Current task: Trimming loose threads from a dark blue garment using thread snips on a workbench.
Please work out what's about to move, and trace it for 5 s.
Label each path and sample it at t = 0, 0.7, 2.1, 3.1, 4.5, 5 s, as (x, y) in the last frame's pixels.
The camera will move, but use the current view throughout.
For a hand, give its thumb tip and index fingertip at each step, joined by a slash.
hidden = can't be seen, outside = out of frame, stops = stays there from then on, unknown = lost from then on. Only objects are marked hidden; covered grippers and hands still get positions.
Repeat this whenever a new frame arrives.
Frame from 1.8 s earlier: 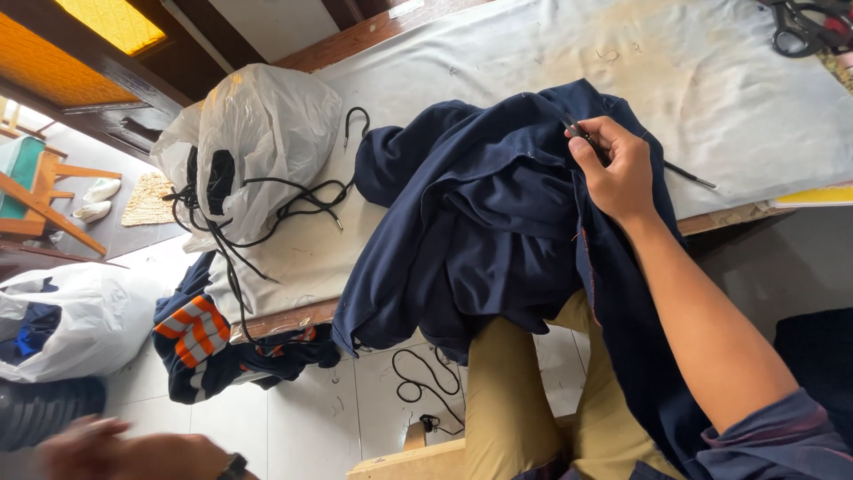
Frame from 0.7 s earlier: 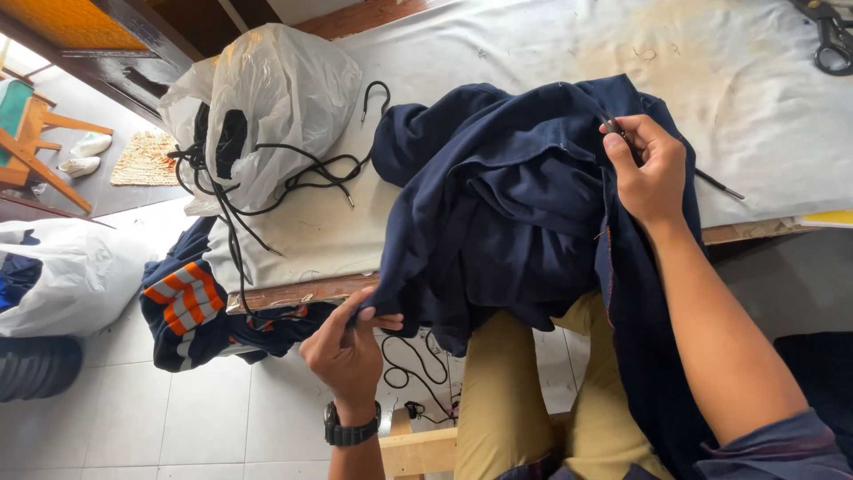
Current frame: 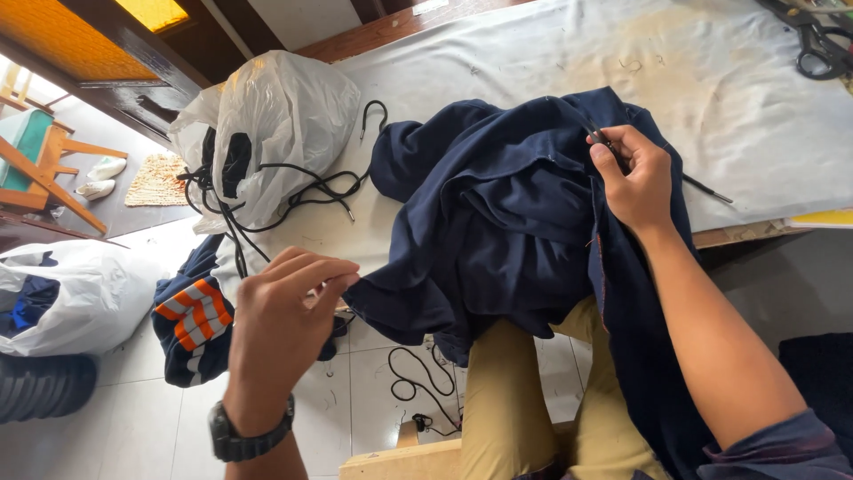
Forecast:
dark blue hoodie: (526, 224) (538, 212) stops
black thread snips: (608, 147) (461, 302) (471, 317) (561, 297) (549, 307) (519, 354)
left hand: (352, 277)/(357, 274) (416, 294)/(431, 275) (427, 290)/(458, 294) (303, 348)/(308, 280) (455, 332)/(445, 332) (430, 344)/(425, 354)
right hand: (596, 147)/(591, 141) (454, 319)/(446, 284) (455, 333)/(457, 305) (549, 304)/(539, 302) (536, 311)/(529, 312) (487, 377)/(490, 332)

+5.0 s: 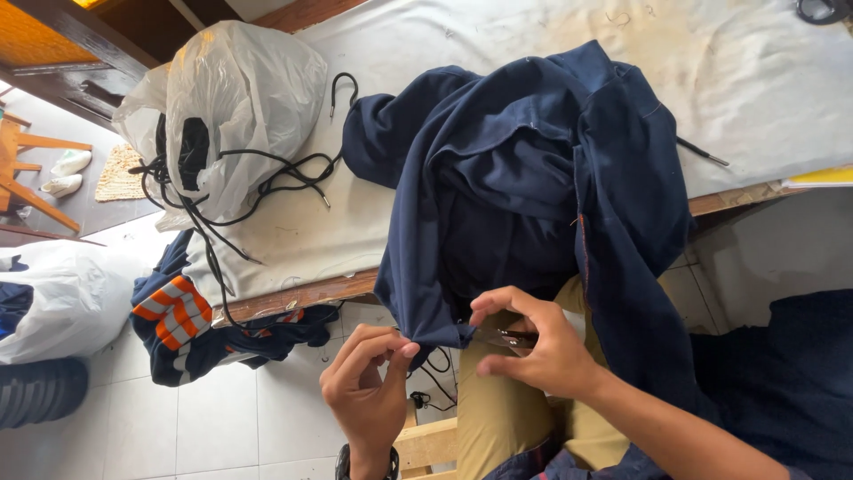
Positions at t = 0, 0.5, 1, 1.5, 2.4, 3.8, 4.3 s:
black thread snips: (509, 341) (549, 327) (539, 333) (531, 339) (516, 336) (509, 343) (515, 350)
left hand: (414, 339)/(410, 349) (417, 326)/(417, 334) (502, 341)/(497, 347) (493, 340)/(495, 343) (477, 326)/(480, 339) (467, 331)/(470, 342) (470, 337)/(475, 349)
right hand: (476, 368)/(477, 320) (513, 320)/(512, 326) (532, 320)/(510, 328) (518, 324)/(505, 334) (487, 351)/(488, 324) (487, 354)/(486, 330) (490, 363)/(489, 336)

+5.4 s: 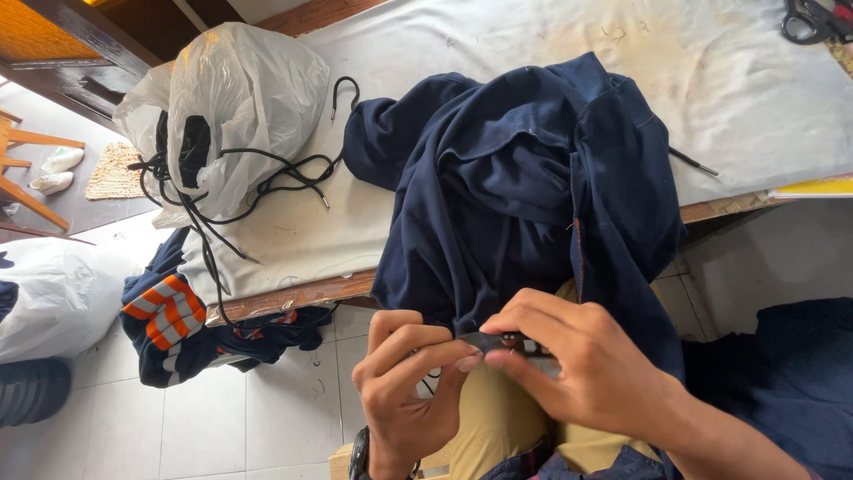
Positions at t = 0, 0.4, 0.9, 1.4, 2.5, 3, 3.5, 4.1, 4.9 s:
dark blue hoodie: (517, 196) (516, 189) (516, 189) (514, 191) (513, 200) (533, 232) (550, 229) (517, 241) (517, 242)
black thread snips: (507, 344) (574, 297) (572, 289) (602, 286) (706, 281) (640, 219) (582, 352) (575, 352) (648, 262)
left hand: (469, 347)/(472, 357) (343, 361)/(322, 310) (543, 327)/(522, 317) (517, 324)/(514, 323) (472, 337)/(440, 327) (531, 458)/(538, 460) (516, 305)/(493, 277) (478, 327)/(497, 317) (538, 251)/(537, 261)
right hand: (491, 353)/(488, 333) (553, 302)/(554, 290) (555, 292)/(557, 281) (568, 295)/(589, 271) (659, 265)/(687, 265) (610, 218)/(643, 177) (564, 365)/(560, 350) (565, 364)/(562, 348) (627, 255)/(623, 244)

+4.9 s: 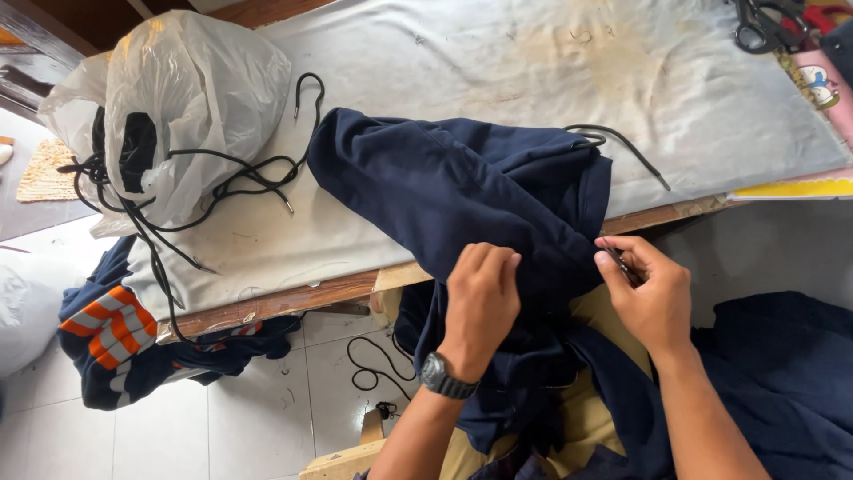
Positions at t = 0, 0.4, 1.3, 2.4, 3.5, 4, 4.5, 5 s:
dark blue hoodie: (496, 247) (496, 244) (482, 233) (479, 231) (502, 245) (478, 242) (497, 225) (493, 218)
black thread snips: (621, 263) (615, 262) (624, 263) (633, 264) (611, 262) (625, 219) (590, 104) (557, 110)
left hand: (515, 255)/(514, 265) (529, 270)/(525, 284) (573, 236)/(567, 245) (575, 237)/(569, 230) (514, 193)/(512, 221) (573, 211)/(559, 190) (510, 106)/(495, 71) (532, 109)/(525, 95)
right hand: (600, 257)/(597, 245) (593, 256)/(594, 246) (610, 264)/(600, 258) (614, 257)/(610, 250) (589, 256)/(597, 238) (599, 209)/(604, 206) (567, 103)/(565, 96) (534, 105)/(533, 104)

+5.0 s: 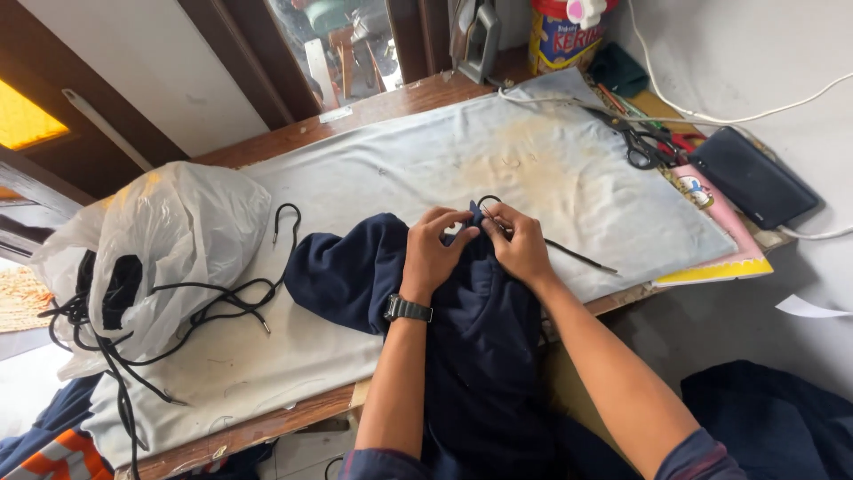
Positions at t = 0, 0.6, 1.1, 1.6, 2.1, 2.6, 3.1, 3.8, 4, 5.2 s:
black thread snips: (501, 224) (507, 225) (508, 224) (511, 220) (494, 240) (493, 242) (502, 231) (508, 232) (507, 229) (524, 224)
left hand: (480, 226)/(472, 216) (458, 216)/(459, 221) (473, 229)/(474, 230) (461, 220)/(460, 225) (448, 215)/(448, 219) (449, 213)/(449, 219) (439, 209)/(443, 218) (471, 227)/(470, 225) (481, 236)/(481, 232) (477, 232)/(477, 223)
right hand: (482, 221)/(481, 221) (487, 218)/(484, 225) (487, 218)/(484, 226) (495, 213)/(493, 205) (472, 239)/(472, 223) (471, 240)/(468, 229) (481, 227)/(481, 217) (491, 230)/(494, 213) (490, 230)/(497, 217) (495, 224)/(509, 214)

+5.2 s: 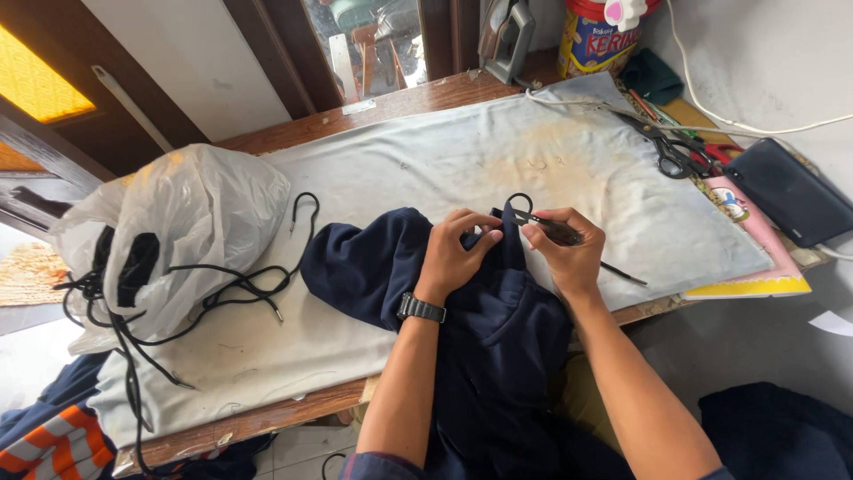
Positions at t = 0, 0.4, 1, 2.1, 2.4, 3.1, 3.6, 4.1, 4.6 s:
left hand: (501, 232)/(502, 223) (506, 233)/(505, 224) (505, 224)/(502, 226) (508, 230)/(481, 241) (497, 242)/(492, 196) (488, 224)/(482, 228) (484, 217)/(482, 224) (485, 217)/(481, 225) (488, 224)/(482, 221)
right hand: (520, 225)/(534, 216) (529, 214)/(531, 211) (545, 209)/(536, 214) (529, 213)/(532, 210) (518, 225)/(530, 218) (515, 229)/(525, 223) (513, 227)/(524, 220) (511, 224)/(520, 217) (520, 218)/(526, 216)

